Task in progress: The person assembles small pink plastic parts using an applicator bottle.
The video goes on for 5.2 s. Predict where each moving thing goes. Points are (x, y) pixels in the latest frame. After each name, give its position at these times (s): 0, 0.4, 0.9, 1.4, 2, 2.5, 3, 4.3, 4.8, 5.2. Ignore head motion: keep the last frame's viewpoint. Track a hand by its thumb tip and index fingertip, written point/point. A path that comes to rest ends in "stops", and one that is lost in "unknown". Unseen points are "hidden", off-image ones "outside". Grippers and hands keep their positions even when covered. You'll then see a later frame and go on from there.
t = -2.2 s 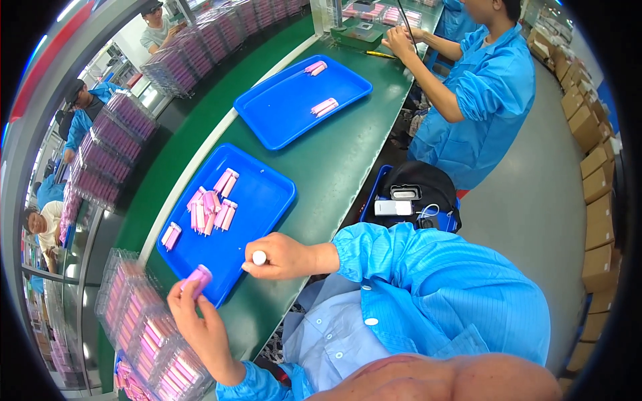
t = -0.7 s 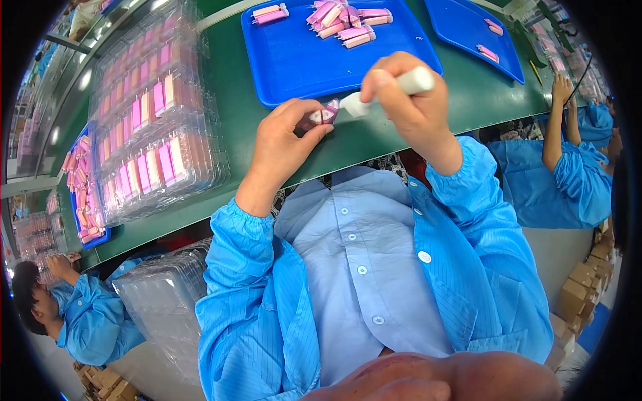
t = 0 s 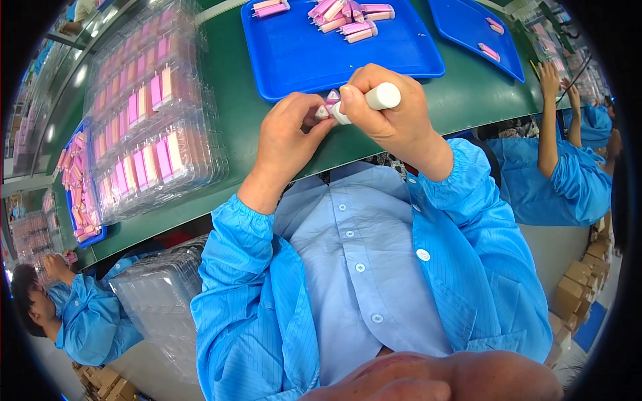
white applicator bottle: (365, 103) (391, 118) (366, 109) (410, 81) (370, 100) (368, 104) (364, 112) (406, 92) (376, 97) (385, 113)
bundle of pink plastic parts: (327, 107) (329, 107) (330, 106) (321, 113) (218, 114) hidden hidden hidden hidden hidden
bundle of pink plastic parts: (270, 7) (270, 7) (270, 7) (270, 7) (270, 7) (270, 7) (270, 7) (321, 108) (326, 112) (327, 114)
left hand: (333, 120)/(323, 104) (336, 124)/(324, 111) (333, 125)/(325, 111) (320, 117)/(318, 99) (214, 113)/(218, 86) (134, 97)/(116, 99) (223, 9)/outside (333, 118)/(322, 99) (334, 120)/(325, 106) (333, 126)/(325, 106)
right hand: (338, 94)/(353, 102) (379, 110)/(380, 113) (344, 104)/(357, 107) (417, 63)/(405, 70) (367, 85)/(363, 96) (366, 91)/(362, 99) (347, 112)/(355, 112) (399, 76)/(398, 87) (356, 90)/(363, 95) (370, 102)/(376, 107)

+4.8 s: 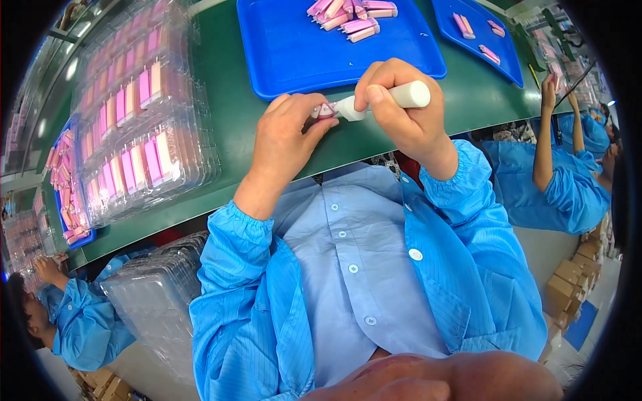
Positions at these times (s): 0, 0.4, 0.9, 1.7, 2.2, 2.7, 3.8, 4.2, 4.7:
white applicator bottle: (381, 101) (391, 120) (374, 112) (376, 133) (404, 89) (365, 91) (370, 100) (367, 89) (371, 67)
bundle of pink plastic parts: (324, 111) (325, 113) (329, 113) (331, 110) (317, 107) (142, 82) hidden hidden hidden
left hand: (332, 120)/(324, 106) (332, 127)/(324, 106) (333, 126)/(326, 108) (329, 128)/(324, 114) (324, 119)/(318, 92) (157, 103)/(135, 82) (348, 19)/(333, 7) (331, 17)/(331, 0) (326, 107)/(332, 99)
right hand: (361, 93)/(368, 99) (376, 108)/(382, 114) (346, 103)/(359, 107) (354, 131)/(363, 128) (407, 70)/(393, 77) (361, 73)/(356, 87) (363, 90)/(362, 96) (369, 76)/(363, 85) (358, 72)/(358, 76)

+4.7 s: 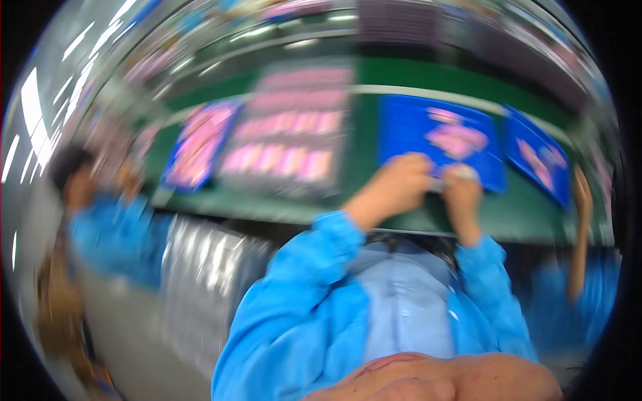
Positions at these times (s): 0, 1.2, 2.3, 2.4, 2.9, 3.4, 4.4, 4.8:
white applicator bottle: (456, 176) (437, 198) (426, 169) (426, 172) (424, 191) (425, 198) (473, 188) (461, 188)
bundle of pink plastic parts: hidden (417, 185) (397, 177) (400, 180) (396, 191) (408, 194) (421, 192) (419, 195)
left hand: (422, 191)/(427, 187) (400, 199)/(419, 194) (396, 181)/(400, 167) (398, 183)/(403, 169) (400, 196)/(402, 184) (412, 201)/(413, 187) (423, 202)/(423, 186) (421, 204)/(423, 188)
right hand: (447, 178)/(447, 181) (427, 193)/(428, 184) (419, 178)/(424, 172) (419, 179)/(424, 174) (416, 193)/(425, 189) (417, 196)/(426, 193) (470, 181)/(469, 183) (457, 181)/(458, 183)

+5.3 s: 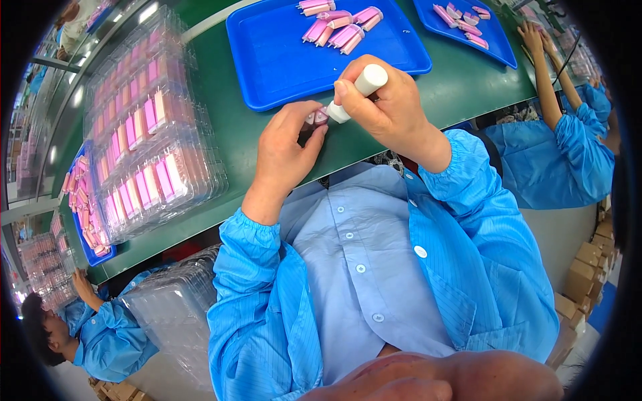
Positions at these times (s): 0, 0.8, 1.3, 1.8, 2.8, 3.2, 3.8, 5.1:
white applicator bottle: (357, 92) (360, 107) (377, 121) (353, 111) (366, 94) (366, 97) (360, 104) (393, 83)
bundle of pink plastic parts: (335, 18) (335, 18) (335, 18) (335, 18) (335, 18) (335, 18) (335, 18) (325, 114)
left hand: (326, 128)/(320, 109) (326, 127)/(319, 111) (331, 130)/(319, 119) (324, 125)/(314, 108) (102, 192)/(84, 185) (119, 190)/(106, 194) (282, 43)/(277, 28) (326, 125)/(321, 106)
right hand: (340, 87)/(345, 90) (337, 105)/(348, 102) (355, 122)/(363, 115) (326, 116)/(345, 109) (364, 82)/(360, 86) (362, 88)/(360, 91) (340, 106)/(348, 104) (386, 79)/(385, 80)

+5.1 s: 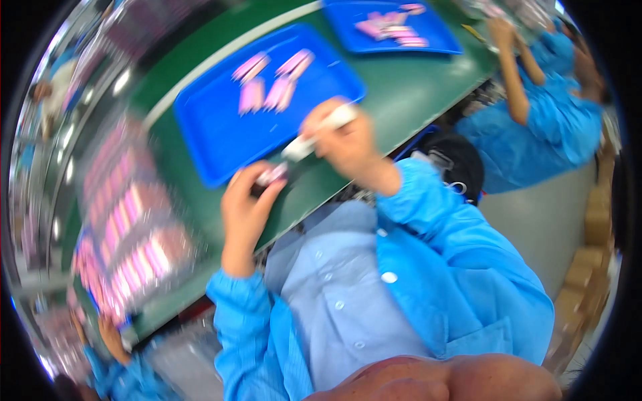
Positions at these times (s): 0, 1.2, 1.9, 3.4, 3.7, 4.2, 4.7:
white applicator bottle: (320, 131) (311, 151) (298, 169) (289, 138) (303, 144) (297, 152) (292, 155)
bundle of pink plastic parts: (272, 175) (276, 172) (279, 169) (238, 190) hidden hidden hidden
left hand: (278, 184)/(267, 168) (285, 181)/(273, 171) (286, 182)/(273, 174) (218, 188)/(238, 158) (109, 216)/(103, 211) (109, 227)/(95, 230) (253, 102)/(234, 97)
right hand: (312, 129)/(312, 130) (295, 150)/(300, 148) (287, 170)/(288, 166) (285, 126)/(286, 132) (298, 132)/(296, 139) (289, 150)/(291, 152) (278, 167)/(286, 160)

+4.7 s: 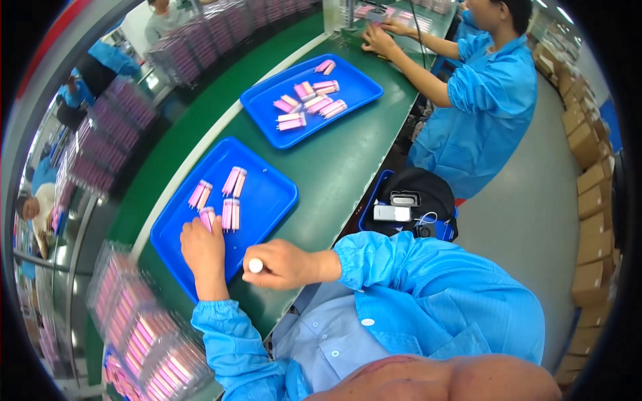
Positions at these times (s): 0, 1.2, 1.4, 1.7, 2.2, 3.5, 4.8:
white applicator bottle: (256, 266) (260, 247) (266, 256) (238, 285) (235, 285) (253, 298) (240, 262)
bundle of pink plastic parts: (208, 218) (237, 291) (239, 288) (236, 291) (236, 294) (238, 287) (218, 305)
left hand: (214, 222)/(198, 220) (242, 295)/(231, 290) (247, 290)/(234, 285) (246, 295)/(230, 289) (246, 297)/(232, 291) (252, 294)/(236, 293) (217, 311)/(215, 293)
right hand: (248, 279)/(252, 271) (246, 257)/(248, 253) (254, 256)/(255, 254) (228, 287)/(231, 284) (225, 292)/(230, 286) (243, 302)/(245, 293) (229, 262)/(234, 261)

